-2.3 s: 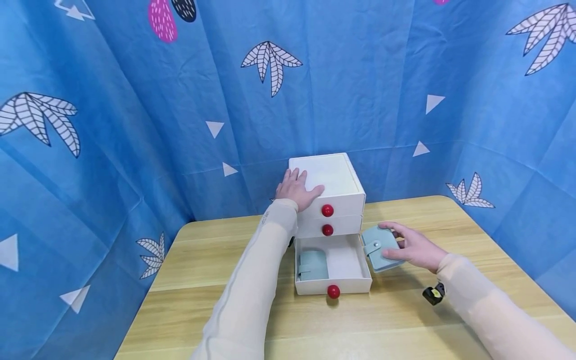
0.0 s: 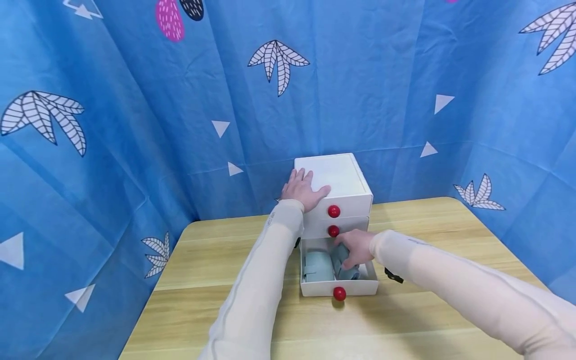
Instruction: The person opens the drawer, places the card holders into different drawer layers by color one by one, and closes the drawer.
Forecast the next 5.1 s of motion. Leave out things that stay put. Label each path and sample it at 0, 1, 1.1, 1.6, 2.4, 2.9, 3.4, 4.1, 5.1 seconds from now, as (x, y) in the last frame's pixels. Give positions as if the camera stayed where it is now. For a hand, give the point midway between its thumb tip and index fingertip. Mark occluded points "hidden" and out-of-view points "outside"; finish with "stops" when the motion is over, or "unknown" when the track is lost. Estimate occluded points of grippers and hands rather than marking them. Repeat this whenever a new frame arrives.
right hand: (335, 259) (341, 264) (342, 264) (344, 268) (349, 270) (348, 268) (342, 273) (344, 303) (344, 318)

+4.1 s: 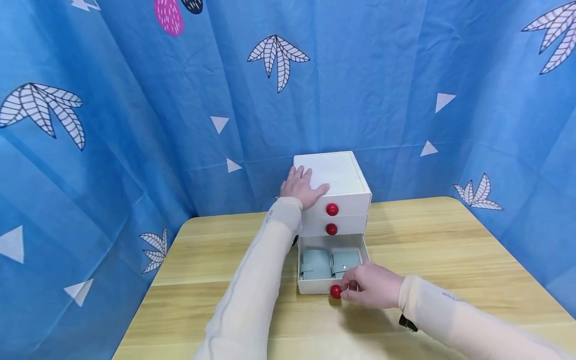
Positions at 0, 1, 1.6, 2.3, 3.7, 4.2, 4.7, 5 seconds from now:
white drawer with red knob: (335, 275) (335, 275) (336, 274) (336, 273) (337, 269) (335, 265) (334, 260) (334, 255)
right hand: (340, 298) (339, 311) (334, 305) (331, 299) (331, 290) (329, 284) (329, 277) (329, 272)

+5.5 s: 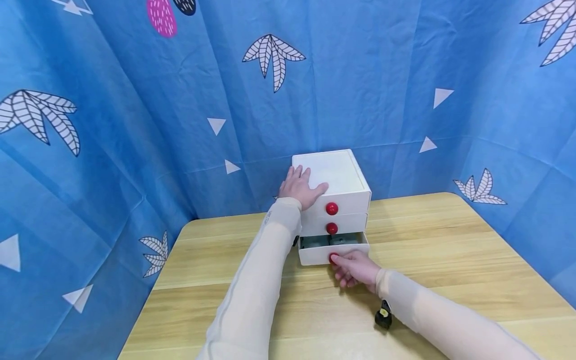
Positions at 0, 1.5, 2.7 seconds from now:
right hand: (328, 265) (325, 251) (324, 247)

